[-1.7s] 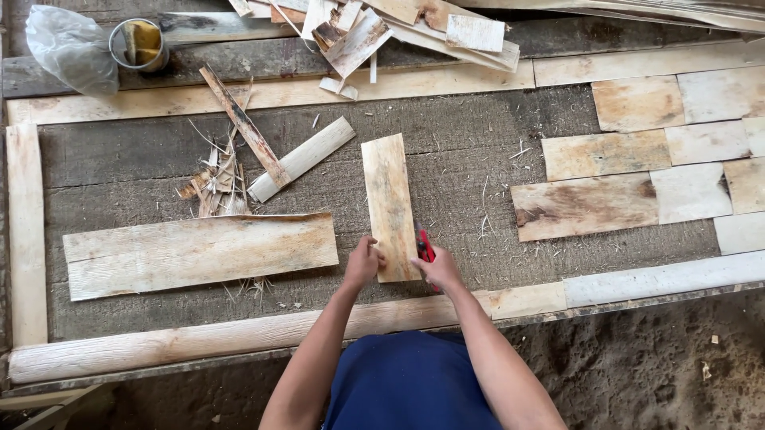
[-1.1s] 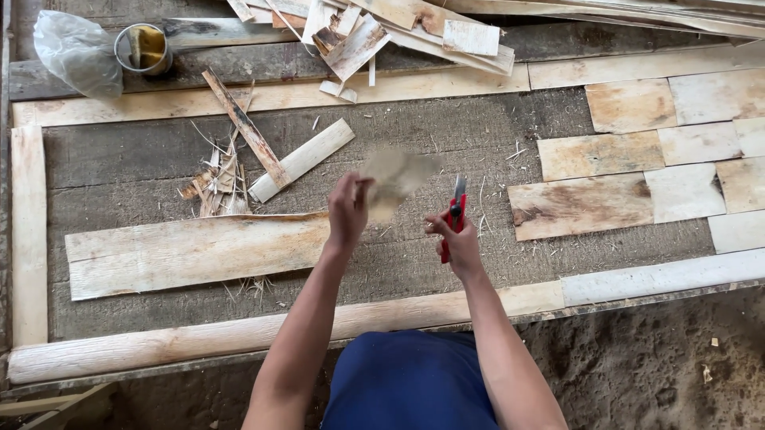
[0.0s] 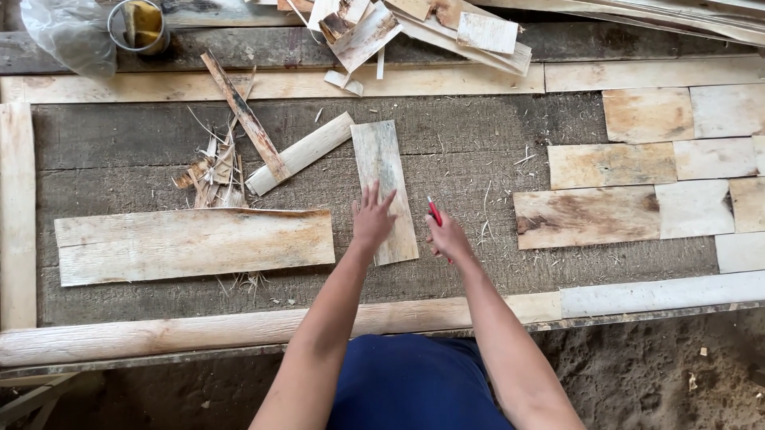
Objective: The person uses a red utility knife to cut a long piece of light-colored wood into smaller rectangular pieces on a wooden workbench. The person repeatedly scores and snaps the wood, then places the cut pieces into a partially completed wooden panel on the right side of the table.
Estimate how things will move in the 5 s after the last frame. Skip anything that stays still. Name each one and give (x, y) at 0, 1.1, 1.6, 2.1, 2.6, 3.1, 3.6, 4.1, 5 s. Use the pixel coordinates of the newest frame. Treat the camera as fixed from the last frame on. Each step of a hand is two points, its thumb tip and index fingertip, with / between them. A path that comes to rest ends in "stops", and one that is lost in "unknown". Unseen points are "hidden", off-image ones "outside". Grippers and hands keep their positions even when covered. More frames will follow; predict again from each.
short rectangular wood veneer piece: (385, 191) (385, 191) (385, 191) (385, 191) (385, 191) (381, 191) (386, 195) (397, 165) (394, 234)
red utility knife: (435, 215) (412, 225) (415, 242) (419, 259) (437, 275) (426, 249) (433, 252) (459, 233) (488, 187)
left hand: (398, 216)/(396, 190) (397, 227)/(397, 198) (399, 228)/(397, 197) (398, 229)/(396, 198) (385, 229)/(387, 204) (377, 236)/(369, 215) (355, 224)/(364, 203) (378, 167)/(378, 162) (386, 214)/(383, 206)
right hand: (426, 219)/(429, 226) (401, 237)/(410, 242) (407, 251)/(416, 256) (411, 269)/(419, 275) (424, 288)/(429, 294) (411, 259)/(417, 257) (417, 256)/(421, 250) (435, 231)/(438, 228) (473, 177)/(473, 181)

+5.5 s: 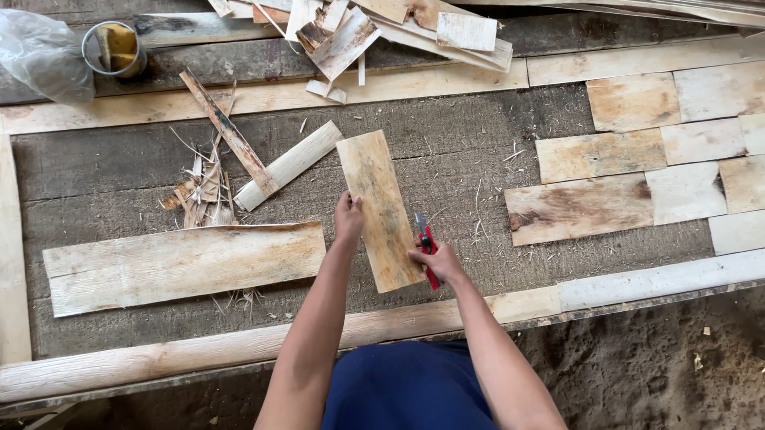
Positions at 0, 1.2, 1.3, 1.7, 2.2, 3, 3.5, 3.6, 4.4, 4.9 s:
short rectangular wood veneer piece: (381, 211) (387, 196) stops
red utility knife: (427, 248) (411, 154) (408, 148) (403, 137) (403, 152) (410, 202) (416, 216) (416, 216) (420, 245) (421, 250)
left hand: (357, 204)/(361, 200) (400, 239)/(395, 201) (399, 239)/(394, 202) (400, 239)/(395, 202) (399, 240)/(395, 202) (399, 241)/(394, 204) (405, 247)/(397, 219) (404, 252)/(397, 220) (407, 255)/(398, 219) (405, 261)/(401, 227)
right hand: (406, 256)/(414, 249) (400, 165)/(410, 171) (398, 156)/(408, 162) (395, 149)/(405, 153) (394, 167)/(403, 170) (401, 219)/(408, 222) (408, 228)/(415, 232) (410, 228)/(416, 232) (409, 259)/(417, 262) (412, 264)/(418, 268)

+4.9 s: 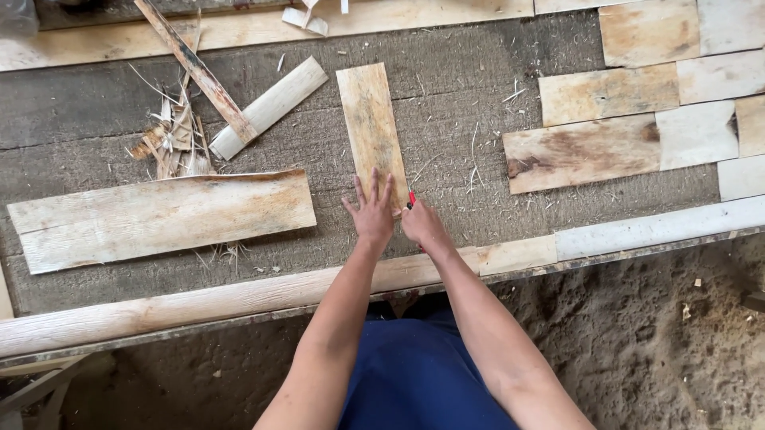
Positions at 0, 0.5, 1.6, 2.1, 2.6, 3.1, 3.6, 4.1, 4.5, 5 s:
short rectangular wood veneer piece: (373, 142) (373, 142) (373, 142) (373, 142) (384, 141) (389, 140) (425, 184) (471, 220) (560, 208) (651, 211)
red utility knife: (411, 201) (415, 219) (439, 253) (451, 243) (445, 240) (441, 225) (534, 208) (576, 209) (667, 223) (749, 229)
left hand: (394, 213)/(391, 177) (397, 212)/(390, 178) (398, 201)/(367, 169) (385, 192)/(361, 174) (392, 191)/(359, 168) (376, 180)/(373, 172) (374, 212)/(373, 201) (420, 223)/(419, 208) (492, 214)/(477, 194) (583, 214)/(569, 198)
right hand: (402, 216)/(409, 220) (406, 231)/(413, 236) (426, 257)/(431, 268) (438, 247)/(439, 256) (435, 245)/(434, 248) (417, 222)/(422, 222) (518, 193)/(515, 191) (548, 208)/(554, 205) (642, 215)/(646, 213) (732, 221)/(730, 220)

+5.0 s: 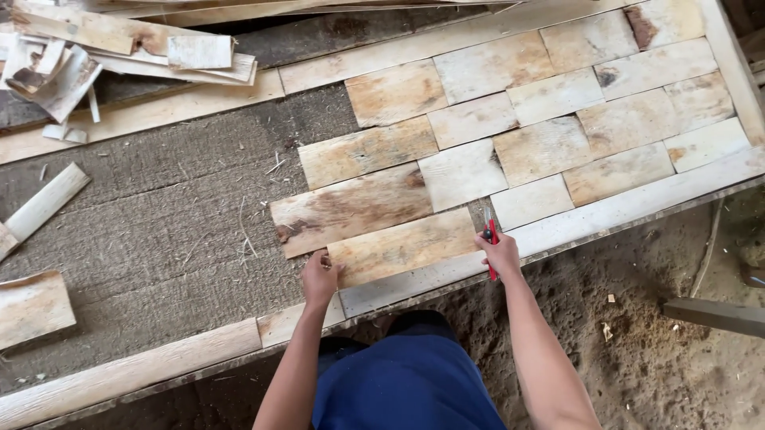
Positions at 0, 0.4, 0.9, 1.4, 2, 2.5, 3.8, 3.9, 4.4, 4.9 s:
short rectangular wood veneer piece: (403, 247) (419, 233) (356, 234) (234, 257) (163, 271) (160, 269) (137, 266) stops
red utility knife: (490, 240) (498, 213) (427, 162) (285, 190) (201, 265) (185, 259) (115, 200) (118, 200) (121, 203) (120, 209)
left hand: (343, 267)/(328, 254) (362, 261)/(349, 251) (323, 263)/(315, 248) (209, 292)/(212, 288) (163, 298)/(159, 294) (160, 293)/(136, 294) (154, 263)/(131, 229) stops
right hand: (473, 238)/(477, 235) (484, 219)/(485, 216) (405, 167)/(412, 165) (255, 191)/(263, 190) (178, 279)/(191, 266) (169, 271)/(176, 262) (100, 219)/(132, 219) (103, 220)/(134, 219) (105, 223)/(136, 220) (102, 229)/(132, 224)

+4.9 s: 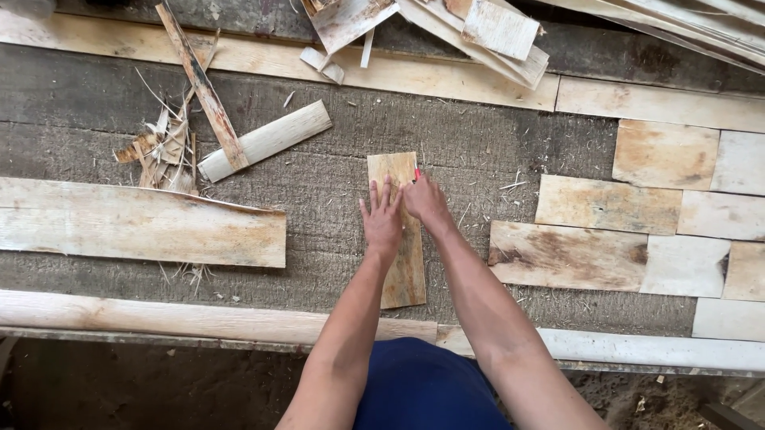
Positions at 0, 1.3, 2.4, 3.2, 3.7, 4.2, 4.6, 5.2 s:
red utility knife: (418, 176) (417, 199) (420, 215) (422, 229) (422, 250) (422, 249) (424, 263) (424, 261)
left hand: (402, 231)/(403, 191) (396, 229)/(402, 196) (407, 250)/(407, 215) (408, 264)/(407, 230) (406, 262)/(406, 230) (407, 275)/(408, 243) (408, 274)/(407, 242) (410, 286)/(413, 256)
right hand: (402, 190)/(412, 190) (403, 213)/(413, 217) (401, 232)/(411, 233) (405, 246)/(414, 246) (405, 268)/(413, 268) (406, 265)/(414, 265) (406, 278)/(416, 277) (411, 275)/(417, 277)

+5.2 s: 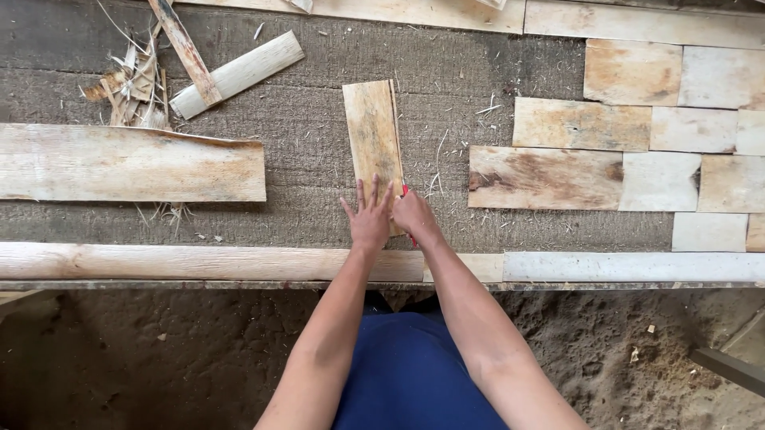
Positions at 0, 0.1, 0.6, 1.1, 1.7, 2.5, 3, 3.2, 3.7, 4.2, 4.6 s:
red utility knife: (405, 192) (405, 193) (407, 209) (407, 207) (411, 229) (417, 226) (429, 211) (433, 203) (408, 161) (403, 174) (406, 191)
thin wood offcut strip: hidden hidden hidden hidden (401, 154) (401, 154) (434, 145) stops
right hand: (393, 206)/(400, 212) (393, 205)/(401, 211) (392, 219)/(400, 225) (394, 220)/(401, 225) (401, 239)/(408, 244) (402, 235)/(411, 239) (419, 217)/(423, 223) (421, 209)/(424, 218) (396, 172)/(403, 184) (393, 188)/(399, 195) (391, 206)/(398, 212)

